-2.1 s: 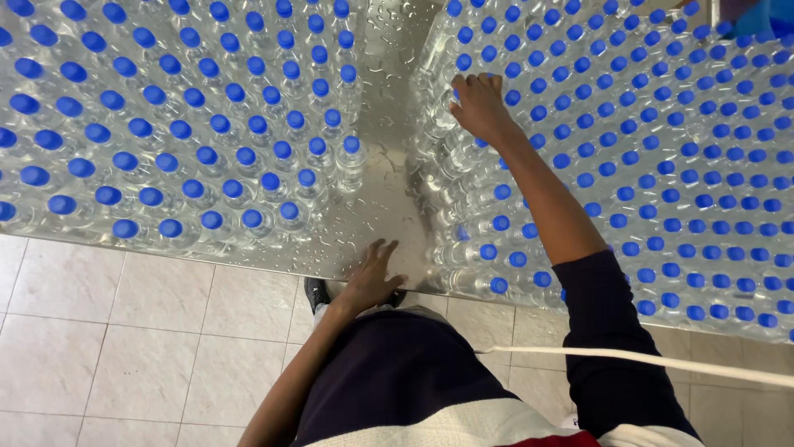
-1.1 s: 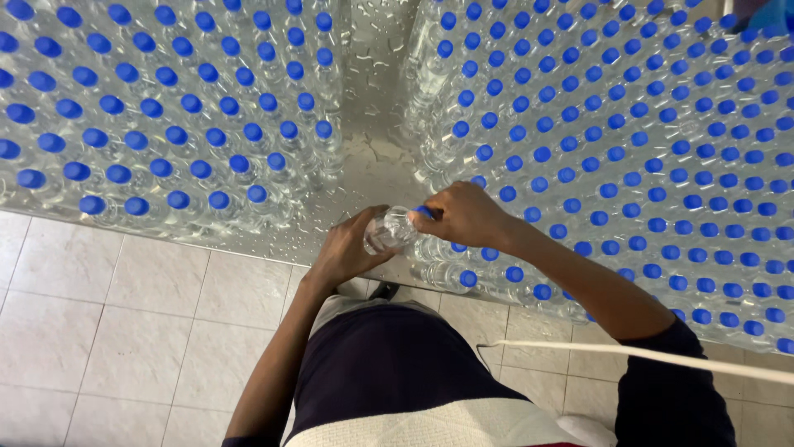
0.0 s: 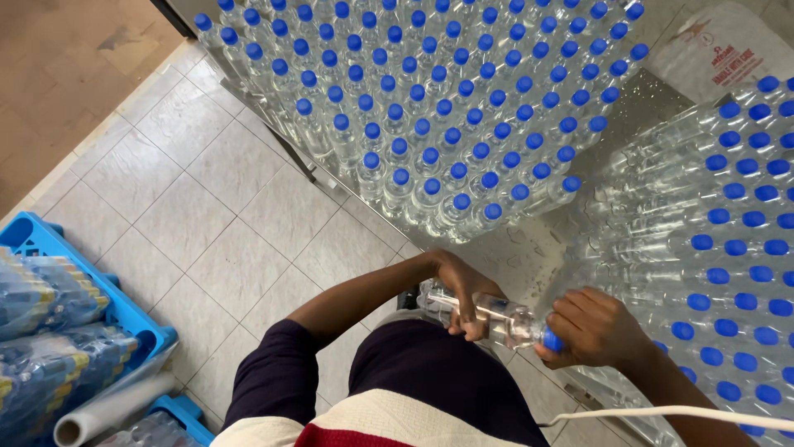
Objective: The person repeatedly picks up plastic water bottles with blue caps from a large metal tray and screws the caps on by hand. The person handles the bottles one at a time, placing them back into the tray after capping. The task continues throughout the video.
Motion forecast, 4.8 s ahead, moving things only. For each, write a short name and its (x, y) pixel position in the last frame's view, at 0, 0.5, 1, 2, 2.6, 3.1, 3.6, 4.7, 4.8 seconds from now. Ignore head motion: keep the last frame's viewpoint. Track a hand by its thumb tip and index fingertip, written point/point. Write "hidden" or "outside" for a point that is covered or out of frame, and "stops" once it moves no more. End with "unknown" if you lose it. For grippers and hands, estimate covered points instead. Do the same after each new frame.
clear water bottle with blue cap: (489, 319) (561, 315) (536, 256) (533, 217) stops
clear water bottle with blue cap: hidden hidden hidden (610, 333) (600, 318) (583, 314) (564, 353) (508, 236) (505, 238)
left hand: (468, 329)/(498, 333) (533, 334)/(563, 285) (550, 283)/(527, 229) (600, 357)/(628, 309) (585, 331)/(614, 293) (571, 330)/(598, 299) (559, 368)/(605, 359) (514, 275)/(501, 268) (526, 285)/(517, 276)
right hand: (534, 345)/(562, 330) (596, 292)/(599, 324) (551, 239)/(561, 235) (624, 342)/(635, 328) (650, 324)/(670, 337) (633, 337)/(655, 347) (639, 394)/(661, 368) (518, 226)/(521, 220) (542, 239)/(546, 221)

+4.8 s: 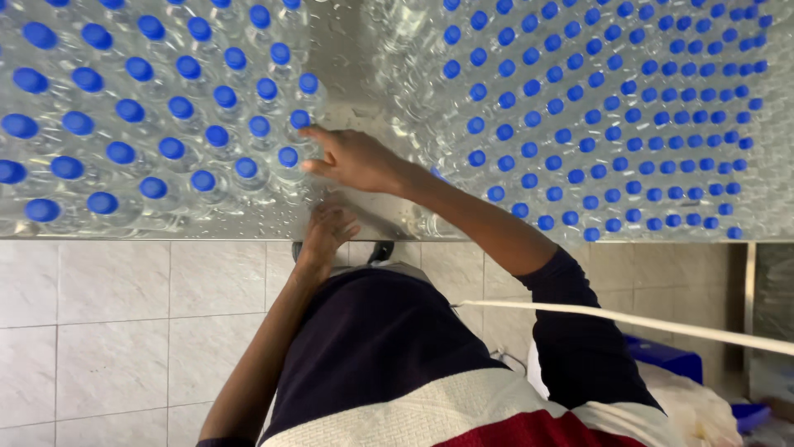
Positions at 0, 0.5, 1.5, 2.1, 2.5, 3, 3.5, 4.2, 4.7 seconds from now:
clear water bottle with blue cap: hidden (453, 222) (415, 205) (425, 204) (412, 217) (368, 254) (323, 237) (248, 220) (270, 215)
left hand: (340, 209)/(334, 201) (445, 265)/(448, 208) (416, 228)/(408, 186) (414, 228)/(421, 183) (408, 241)/(415, 196) (379, 283)/(396, 259) (341, 251)/(324, 209) (271, 224)/(224, 213) (281, 225)/(231, 215)
right hand: (305, 166)/(301, 141) (481, 232)/(475, 222) (443, 205)/(472, 196) (464, 216)/(467, 164) (443, 226)/(447, 200) (409, 229)/(410, 218) (348, 186)/(373, 214) (243, 217)/(237, 190) (458, 139)/(479, 112)

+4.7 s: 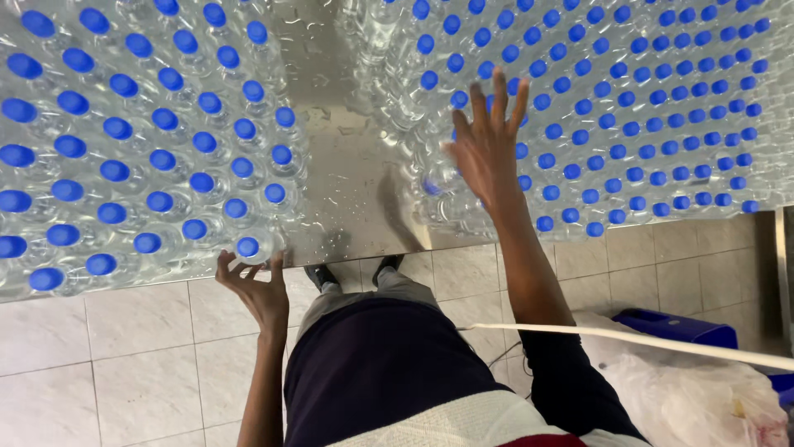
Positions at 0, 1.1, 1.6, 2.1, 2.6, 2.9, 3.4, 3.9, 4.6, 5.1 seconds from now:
clear water bottle with blue cap: hidden (388, 195) (365, 191) (410, 201) (409, 209) (387, 238) (360, 260) (363, 270) (376, 179) (313, 97)
left hand: (278, 254)/(227, 252) (411, 205)/(374, 189) (388, 200)/(362, 186) (418, 238)/(402, 197) (416, 238)/(417, 203) (385, 268)/(404, 246) (340, 287)/(368, 296) (346, 281)/(408, 283) (390, 210)/(363, 163) (355, 260)/(331, 207)
right hand: (441, 149)/(457, 121) (467, 161)/(470, 125) (451, 190)/(446, 172) (448, 185)/(438, 163) (441, 201)/(437, 167) (433, 228)/(428, 206) (407, 238)/(415, 223) (410, 260)/(414, 224) (388, 151)/(389, 154) (293, 75)/(308, 65)

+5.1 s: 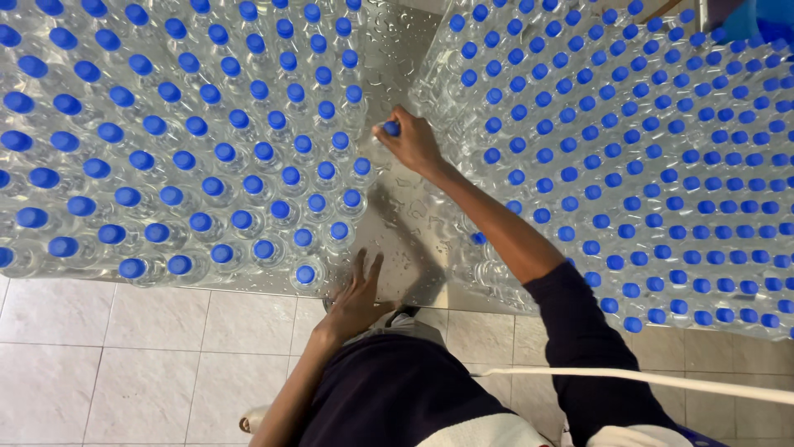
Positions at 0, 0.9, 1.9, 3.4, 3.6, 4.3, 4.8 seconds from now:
clear water bottle with blue cap: (386, 151) (366, 136) stops
clear water bottle with blue cap: (470, 174) (473, 181) (426, 233) (407, 260) (414, 259) (440, 283) (422, 325)
left hand: (395, 308)/(382, 252) (441, 297)/(430, 256) (452, 243)/(429, 242) (425, 276)/(404, 266) (437, 280)/(410, 265) (436, 321)/(429, 276) (421, 365)/(427, 325)
right hand: (374, 131)/(389, 125) (479, 172)/(484, 156) (533, 244)/(533, 220) (497, 242)/(494, 233) (495, 242)/(491, 232) (475, 264)/(476, 246) (474, 307)/(464, 273)

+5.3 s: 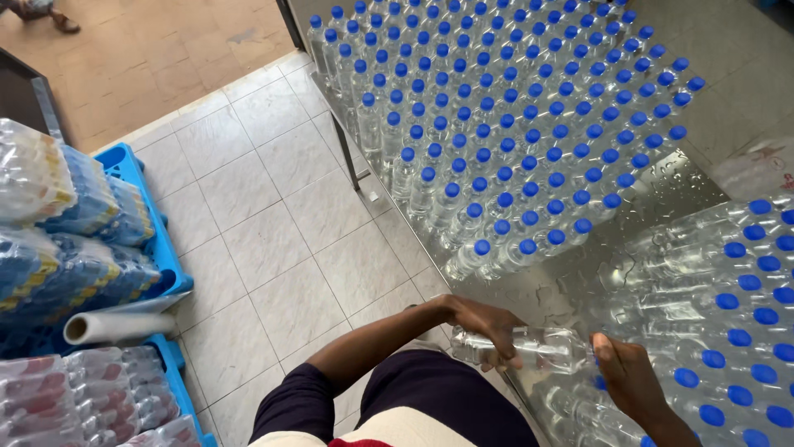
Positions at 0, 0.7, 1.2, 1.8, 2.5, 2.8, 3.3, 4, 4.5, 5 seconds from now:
clear water bottle with blue cap: (524, 349) (512, 337) (549, 319) (593, 244) stops
clear water bottle with blue cap: (686, 302) (686, 302) (686, 302) (686, 302) (683, 305) (635, 315) (636, 354) (607, 388) (566, 378) (540, 343)
left hand: (513, 359)/(501, 367) (504, 358)/(506, 337) (518, 340)/(537, 281) (449, 331)/(465, 302) (529, 365)/(537, 337) (580, 359)/(593, 302) (615, 374)/(644, 334) (580, 392)/(630, 382) (561, 403)/(612, 395) (564, 377)/(569, 344)
right hand: (599, 339)/(613, 367) (570, 331)/(574, 352) (569, 306)/(574, 311) (600, 223)/(617, 231) (699, 297)/(725, 292) (662, 313)/(682, 304) (683, 392)/(697, 367) (627, 428)/(654, 412) (614, 418)/(639, 404) (608, 331)/(609, 369)

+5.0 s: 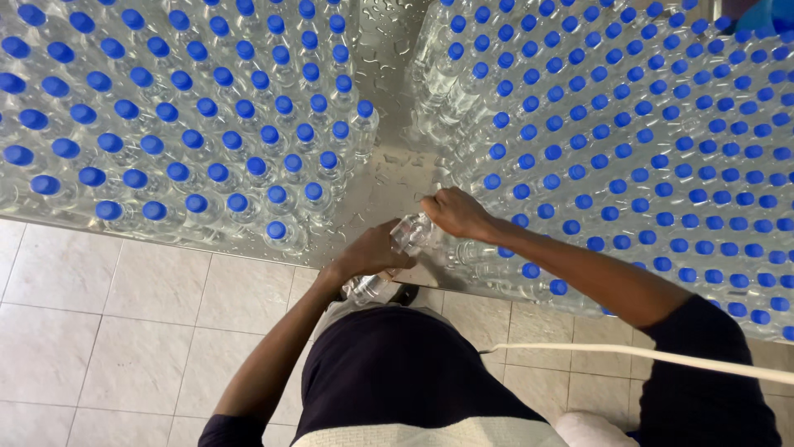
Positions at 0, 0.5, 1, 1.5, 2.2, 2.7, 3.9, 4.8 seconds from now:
clear water bottle with blue cap: (392, 252) (384, 199) (369, 165) stops
clear water bottle with blue cap: (469, 192) (469, 192) (469, 192) (459, 202) (441, 231) (452, 242) (444, 243) (382, 274)
left hand: (422, 267)/(411, 232) (400, 223)/(365, 184) (391, 253)/(379, 215) (425, 249)/(421, 206) (439, 254)/(438, 207) (434, 260)/(451, 216) (429, 265)/(446, 217) (389, 270)/(410, 243)
right hand: (423, 200)/(445, 226) (378, 193)/(383, 184) (375, 158)/(383, 129) (467, 197)/(475, 182) (461, 235)/(461, 215) (473, 230)/(487, 229) (468, 234)/(471, 234) (436, 237)/(435, 261)

